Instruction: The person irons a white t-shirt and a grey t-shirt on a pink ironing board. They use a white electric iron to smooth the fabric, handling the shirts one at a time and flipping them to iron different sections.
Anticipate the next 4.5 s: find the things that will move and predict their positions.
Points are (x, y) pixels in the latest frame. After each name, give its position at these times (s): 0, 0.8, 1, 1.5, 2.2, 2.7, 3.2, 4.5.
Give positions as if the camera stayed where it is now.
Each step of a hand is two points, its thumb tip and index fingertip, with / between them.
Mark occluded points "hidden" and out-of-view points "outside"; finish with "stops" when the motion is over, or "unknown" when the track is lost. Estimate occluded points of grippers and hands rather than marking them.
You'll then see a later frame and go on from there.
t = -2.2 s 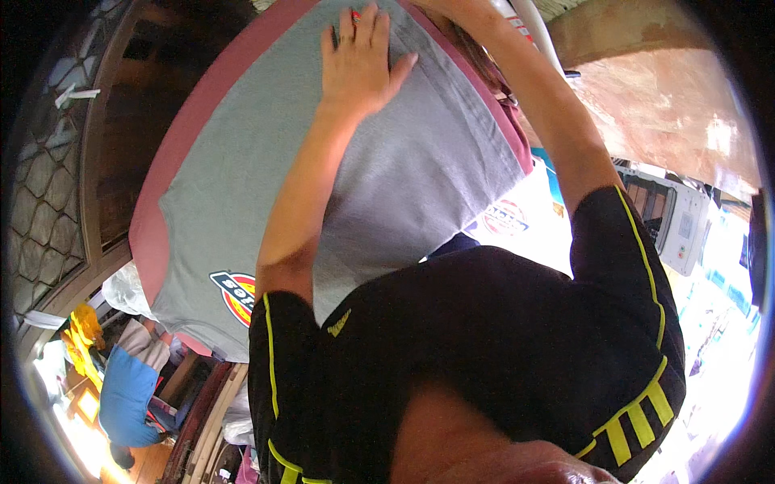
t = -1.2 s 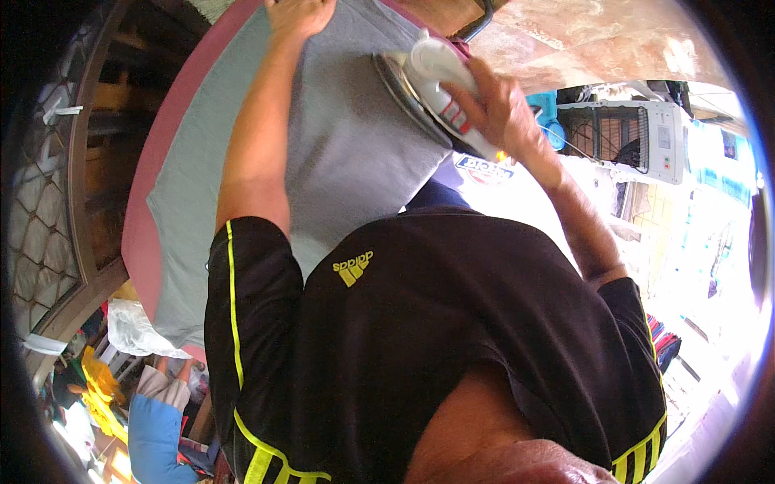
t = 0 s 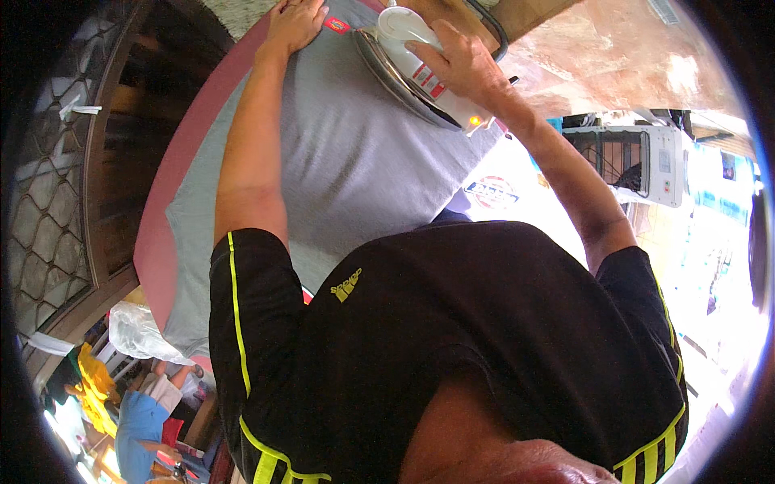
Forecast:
white electric iron: (419, 73) (377, 30) (364, 35) (344, 28) (213, 133) (195, 158) (308, 23) (188, 177)
grey sleeveless Dickies t-shirt: (312, 169) (312, 169) (312, 169) (312, 169) (316, 207) (333, 195) (333, 195) (323, 182)
left hand: (323, 9)/outside (278, 43)/(268, 31) (272, 45)/(263, 38) (236, 107)/(219, 104) (173, 202)/(169, 200) (164, 214)/(153, 210) (221, 183)/(181, 187) (170, 310)/(164, 326)
right hand: (410, 42)/(415, 22) outside outside (309, 5)/outside (194, 131)/(195, 106) (163, 175)/(168, 147) (293, 12)/(296, 1) (167, 187)/(161, 168)

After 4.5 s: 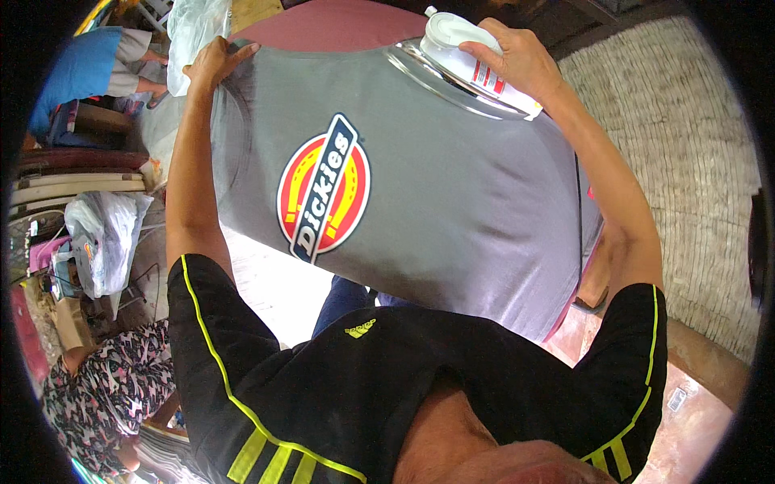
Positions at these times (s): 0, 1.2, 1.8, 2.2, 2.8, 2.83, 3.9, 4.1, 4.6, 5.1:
white electric iron: (466, 70) (267, 51) (261, 61) (261, 62) (375, 70) (387, 68) (405, 111) (431, 126) (418, 104) (418, 97)
grey sleeveless Dickies t-shirt: (400, 181) (412, 164) (411, 170) (401, 171) (411, 172) (410, 171) (397, 186) (396, 182) (393, 180) (393, 190)
left hand: (252, 47)/(228, 42) (221, 66)/(220, 67) (217, 68)/(210, 68) (210, 71)/(210, 69) (244, 50)/(228, 54) (248, 48)/(230, 52) (232, 47)/(223, 53) (235, 48)/(225, 54) (236, 49)/(226, 57) (234, 52)/(217, 51)
right hand: (461, 48)/(473, 38) (236, 28)/(269, 14) (227, 38)/(258, 21) (222, 39)/(249, 21) (364, 44)/(386, 29) (379, 44)/(400, 31) (405, 83)/(427, 68) (430, 105)/(449, 89) (416, 86)/(441, 79) (422, 82)/(440, 67)

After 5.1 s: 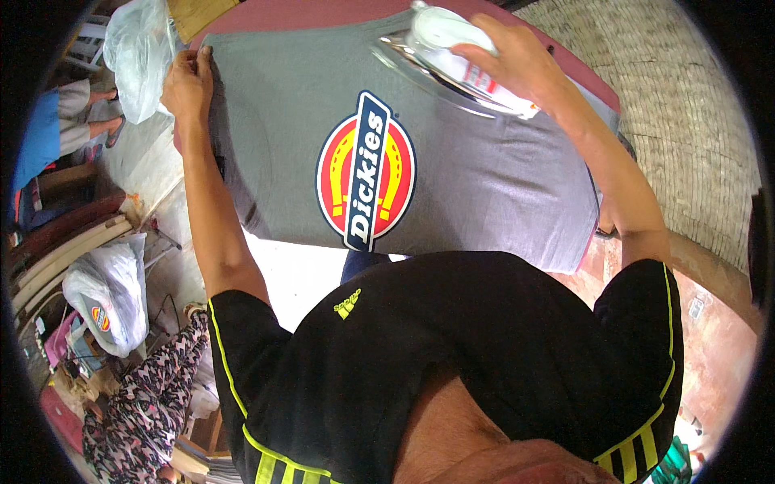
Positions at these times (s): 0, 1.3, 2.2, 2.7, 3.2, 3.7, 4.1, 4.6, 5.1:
white electric iron: (451, 68) (518, 161) (585, 113) (559, 212) (613, 149) (600, 198) (585, 234) (599, 149) (572, 196)
grey sleeveless Dickies t-shirt: (412, 157) (469, 153) stops
left hand: (212, 47)/(189, 52) (387, 69)/(364, 26) (415, 73)/(399, 27) (507, 94)/(508, 51) (510, 103)/(512, 57) (540, 261)/(560, 235) (522, 301)/(534, 290) (515, 224)/(523, 196) (462, 256)/(476, 250)
right hand: (456, 52)/(466, 36) (519, 139)/(525, 113) (592, 79)/(596, 79) (571, 224)/(582, 214) (643, 105)/(640, 117) (620, 161)/(621, 155) (593, 231)/(604, 215) (620, 112)/(623, 119) (585, 186)/(590, 181)

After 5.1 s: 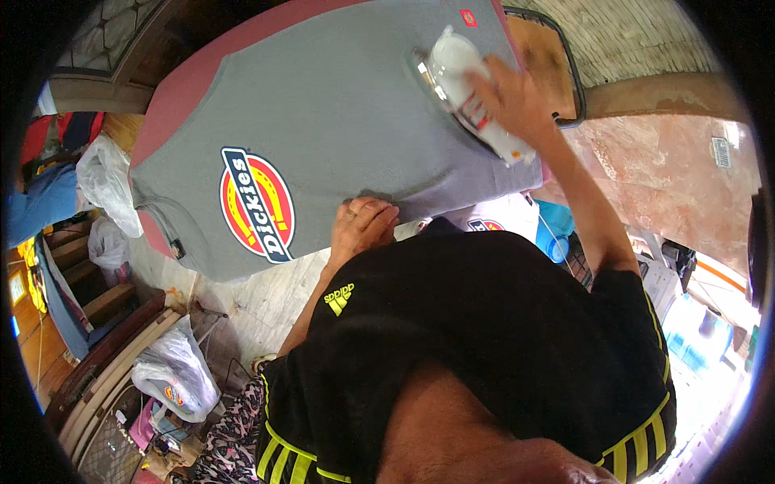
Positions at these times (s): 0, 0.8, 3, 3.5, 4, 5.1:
white electric iron: (470, 99) (564, 68) (568, 73) stops
grey sleeveless Dickies t-shirt: (333, 133) (333, 133) (388, 182) (387, 71) outside (360, 167)
left hand: (390, 222)/(394, 211) (376, 236)/(371, 237) (186, 448)/(150, 411) unknown
right hand: (467, 81)/(480, 71) (563, 40)/(571, 42) unknown

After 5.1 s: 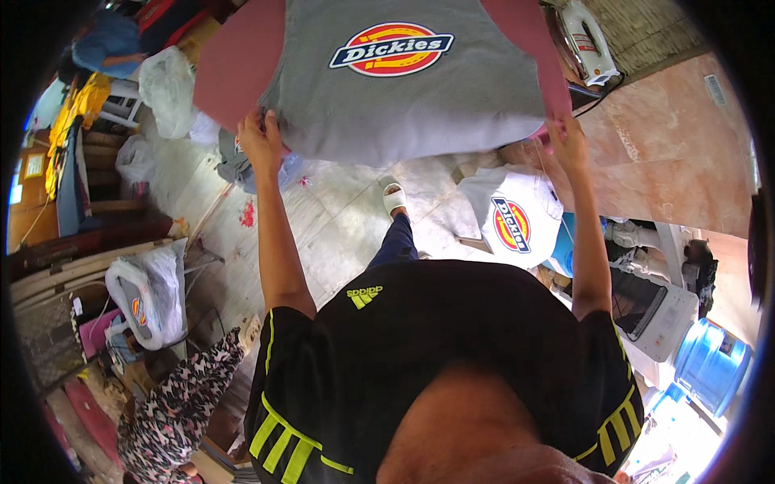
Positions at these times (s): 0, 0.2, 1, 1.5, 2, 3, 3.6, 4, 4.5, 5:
grey sleeveless Dickies t-shirt: (400, 82) (400, 74) (398, 58) (399, 63) (375, 48) (389, 50) (389, 50) (389, 50) (389, 50) (399, 39)
left hand: (273, 115)/(262, 114) (270, 106)/(255, 109) (280, 58)/(271, 53) outside outside (327, 7)/outside (475, 58)/(466, 27) (324, 109)/(293, 90) (274, 94)/(261, 89) (276, 95)/(263, 100)
right hand: (549, 126)/(557, 120) (537, 100)/(547, 101) (525, 32)/(534, 25) outside outside outside (511, 78)/(523, 51) (515, 76)/(525, 50) (520, 78)/(527, 55) (537, 89)/(546, 84)

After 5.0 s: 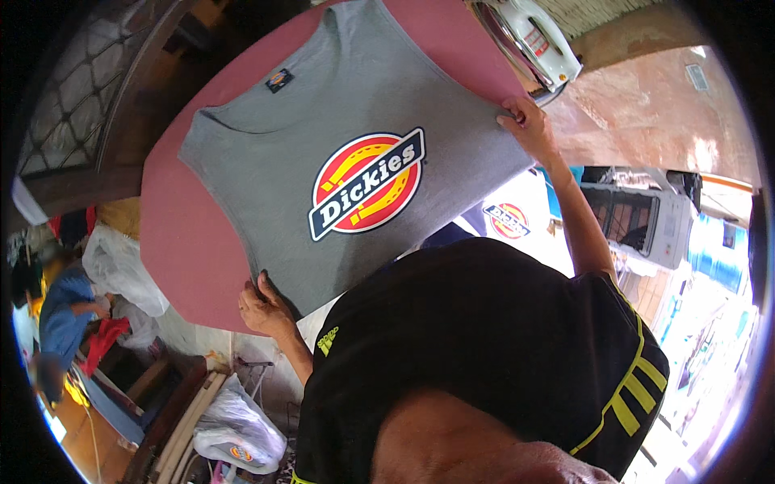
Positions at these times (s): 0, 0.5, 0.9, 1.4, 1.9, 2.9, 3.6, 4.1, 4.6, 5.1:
grey sleeveless Dickies t-shirt: (351, 163) (361, 160) (346, 171) (345, 163) (338, 179) (354, 165) stops
left hand: (261, 274)/(252, 283) (232, 261)/(230, 271) (239, 258)/(233, 263) (252, 268)/(241, 271) (269, 262)/(257, 270) (238, 125)/(205, 109) (245, 104)/(203, 100) (285, 181)/(249, 166) (261, 265)/(231, 257) (472, 175)/(449, 137)
right hand: (501, 120)/(507, 107) (505, 117)/(509, 107) (415, 25)/(416, 7) outside (191, 125)/(187, 119) (461, 141)/(455, 109) (348, 40)/(345, 8) (349, 22)/outside (364, 54)/(364, 31) (493, 103)/(496, 69)

